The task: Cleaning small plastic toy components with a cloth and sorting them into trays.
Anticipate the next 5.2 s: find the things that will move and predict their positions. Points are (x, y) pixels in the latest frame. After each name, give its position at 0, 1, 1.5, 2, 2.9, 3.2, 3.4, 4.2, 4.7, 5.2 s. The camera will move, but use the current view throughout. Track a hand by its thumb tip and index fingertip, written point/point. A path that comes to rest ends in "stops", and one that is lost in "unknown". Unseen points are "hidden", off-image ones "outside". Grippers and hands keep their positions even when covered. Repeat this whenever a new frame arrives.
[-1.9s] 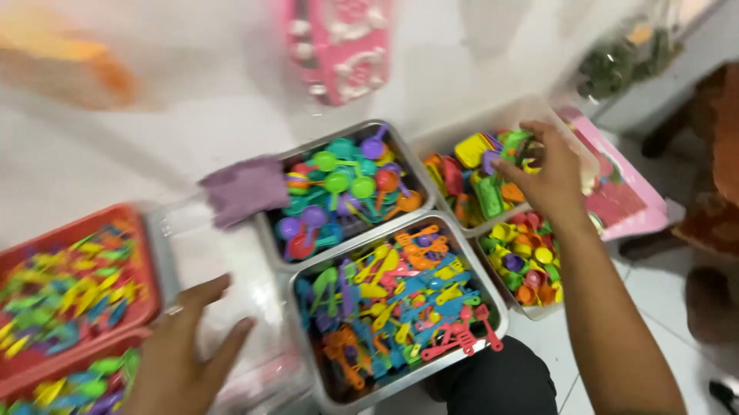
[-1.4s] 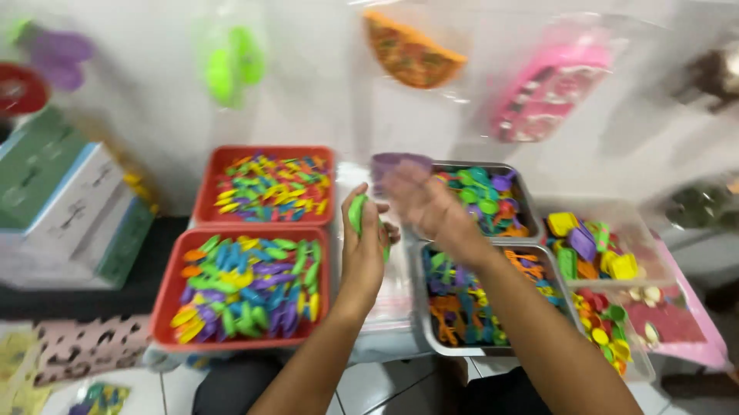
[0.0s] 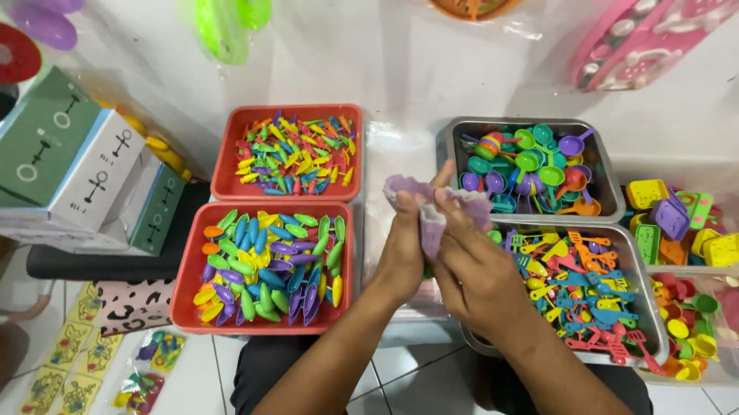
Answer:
purple cleaning cloth: (439, 207) (414, 209) (405, 209) (397, 240) (430, 201) (445, 196) (430, 192) (388, 235) (445, 192) (386, 235)
green toy stove: (430, 265) hidden hidden (386, 189) (419, 258) (422, 247) (420, 246) (367, 194) (418, 246) (379, 191)
left hand: (408, 198)/(453, 171) (352, 179)/(404, 151) (342, 183)/(398, 168) (335, 183)/(405, 150) (396, 194)/(453, 174) (400, 196)/(453, 180) (397, 189)/(440, 211) (308, 187)/(363, 165) (406, 198)/(439, 190) (315, 190)/(390, 160)
right hand: (442, 250)/(436, 226) (412, 256)/(402, 220) (403, 262)/(387, 211) (401, 267)/(393, 234) (423, 239)/(422, 230) (441, 228)/(439, 220) (440, 226)/(436, 210) (396, 279)/(380, 254) (441, 233)/(436, 217) (393, 286)/(384, 260)

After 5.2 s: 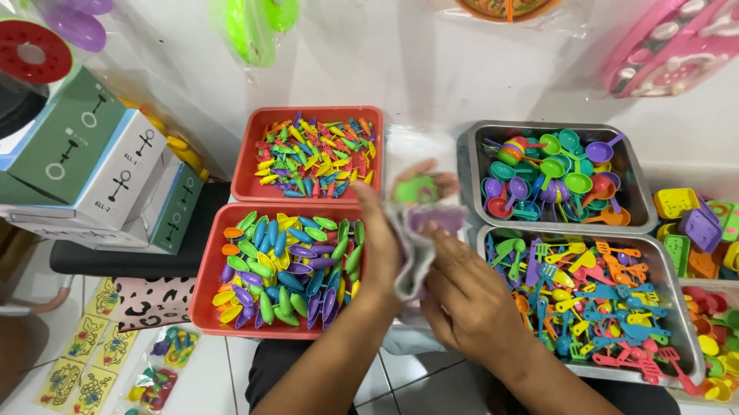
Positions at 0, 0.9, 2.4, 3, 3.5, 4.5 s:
purple cleaning cloth: (418, 240) (421, 236) (410, 244) (437, 239) (433, 239) (472, 211)
green toy stove: (417, 194) (406, 192) (412, 195) (403, 201) hidden hidden
left hand: (354, 190)/(428, 164) (371, 176)/(400, 150) (379, 180)/(404, 185) (364, 187)/(384, 180) (376, 224)/(432, 163) (469, 222)/(474, 205)
right hand: (427, 292)/(420, 264) (448, 277)/(444, 249) (423, 289)/(414, 259) (454, 280)/(451, 226) (446, 278)/(442, 232) (479, 248)/(473, 238)

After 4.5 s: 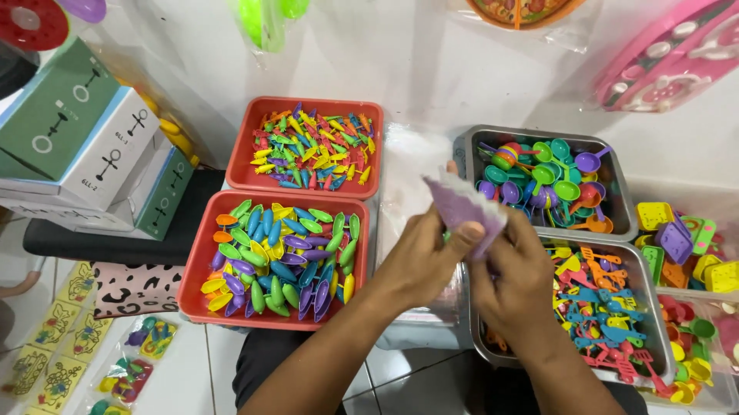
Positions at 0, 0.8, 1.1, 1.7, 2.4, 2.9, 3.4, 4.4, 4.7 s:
purple cleaning cloth: (466, 212) (451, 206) (448, 229) (439, 260) (428, 276) (476, 218) (450, 239) (441, 261) (426, 266)
green toy stove: hidden (447, 262) (438, 269) (398, 209) (419, 208) (448, 261) (444, 244) (437, 210) (404, 208)
left hand: (465, 221)/(468, 206) (428, 202)/(444, 159) (380, 200)/(437, 182) (341, 170)/(408, 178) (368, 185)/(422, 182) (438, 190)/(461, 246) (422, 195)/(476, 194) (402, 194)/(456, 174) (355, 195)/(423, 158)
right hand: (471, 249)/(466, 239) (463, 249)/(472, 211) (458, 259)/(464, 221) (455, 268)/(447, 236) (445, 287)/(426, 257) (487, 237)/(478, 232) (463, 244)/(447, 223) (449, 285)/(440, 246) (439, 292)/(425, 253)

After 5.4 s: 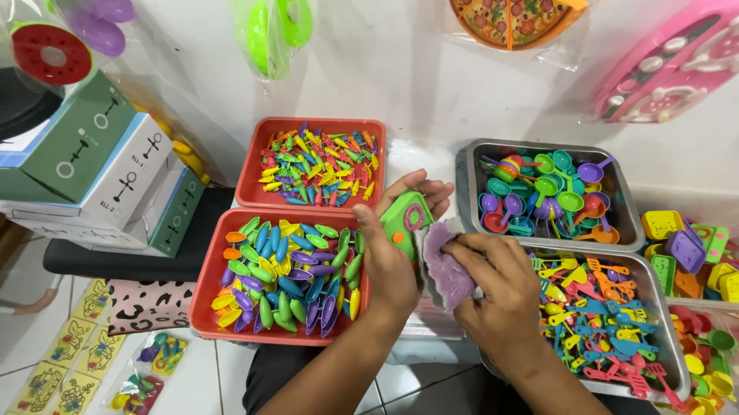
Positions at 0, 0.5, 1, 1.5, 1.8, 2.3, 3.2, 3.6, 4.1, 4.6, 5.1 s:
purple cleaning cloth: (445, 265) (442, 269) (478, 235) (418, 272) (432, 253) (469, 230) (425, 267) (474, 227) (447, 247) (493, 238) (521, 232)
green toy stove: (408, 224) (428, 217) (410, 213) (395, 210) (403, 205) (438, 252) (419, 213) (453, 258) (412, 234) (458, 210) (423, 222)
left hand: (352, 209)/(425, 175) (377, 205)/(457, 185) (444, 224)/(467, 262) (344, 183)/(414, 167) (359, 178)/(416, 162) (426, 196)/(461, 195) (346, 209)/(429, 172) (436, 222)/(452, 183) (381, 184)/(423, 182) (440, 208)/(411, 173) (385, 189)/(427, 171)
right hand: (451, 279)/(446, 247) (450, 283)/(442, 247) (471, 271)/(472, 234) (422, 293)/(411, 267) (449, 287)/(436, 237) (471, 261)/(468, 225) (428, 285)/(418, 245) (473, 250)/(467, 230) (458, 265)/(450, 226) (463, 254)/(477, 226) (528, 214)/(541, 206)

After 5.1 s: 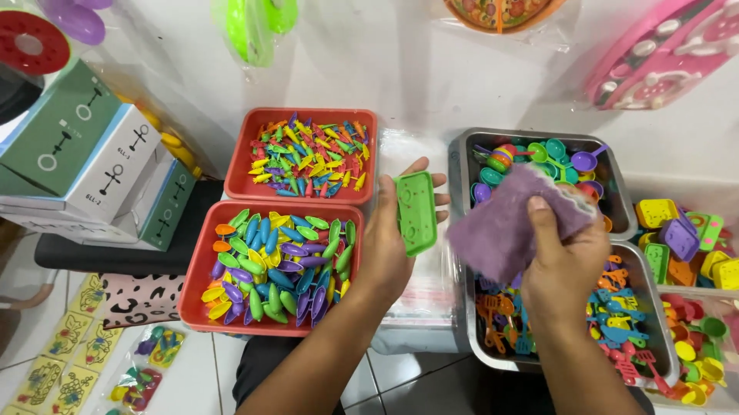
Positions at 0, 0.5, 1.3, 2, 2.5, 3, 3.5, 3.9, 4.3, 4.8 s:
purple cleaning cloth: (517, 221) (460, 218) (453, 230) (445, 238) (468, 233) (496, 240) (474, 230) (477, 236) (482, 236) (473, 232)
green toy stove: (417, 212) (431, 220) (433, 210) (440, 206) (456, 224) (462, 235) (452, 240) (456, 231) (455, 227) (450, 222)
left hand: (377, 178)/(421, 160) (393, 187)/(444, 170) (400, 187)/(449, 168) (405, 186)/(458, 177) (442, 204)/(474, 180) (444, 201)/(479, 180) (439, 202)/(473, 184) (445, 203)/(471, 177) (451, 200)/(468, 175) (431, 193)/(465, 168)
right hand: (524, 202)/(537, 195) (457, 241)/(436, 218) (453, 252)/(433, 227) (447, 254)/(429, 240) (462, 236)/(456, 220) (479, 232)/(474, 219) (472, 231)/(458, 221) (475, 227)/(468, 214) (482, 233)/(476, 213) (468, 239)/(461, 226)

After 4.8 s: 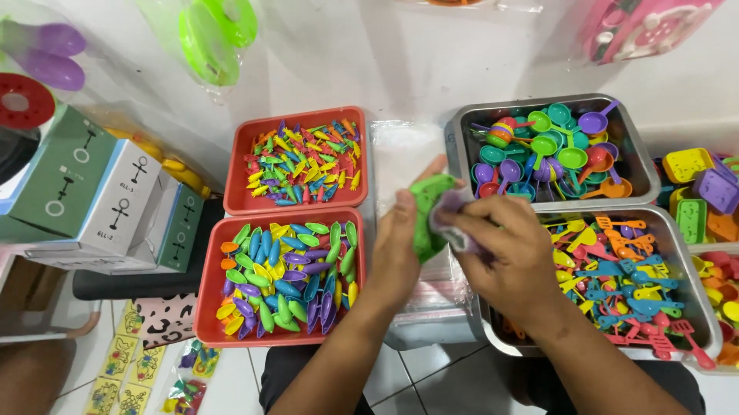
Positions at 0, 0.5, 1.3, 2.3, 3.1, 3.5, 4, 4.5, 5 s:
purple cleaning cloth: (455, 221) (441, 248) (433, 256) (448, 268) (485, 234) (443, 228) (376, 203) (365, 192) (351, 179)
green toy stove: (428, 216) (415, 212) (408, 203) (444, 200) hidden hidden (364, 238) stops
left hand: (400, 190)/(439, 155) (360, 189)/(418, 153) (366, 202)/(409, 150) (418, 197)/(456, 165) (478, 226)/(457, 199) (456, 218)/(439, 189) (357, 189)/(369, 165) unknown
right hand: (452, 230)/(441, 217) (430, 255)/(423, 244) (429, 261)/(421, 254) (446, 242)/(438, 234) (493, 211)/(492, 194) (564, 210)/(565, 200) outside (700, 282)/(705, 284) (693, 267)/(728, 257)

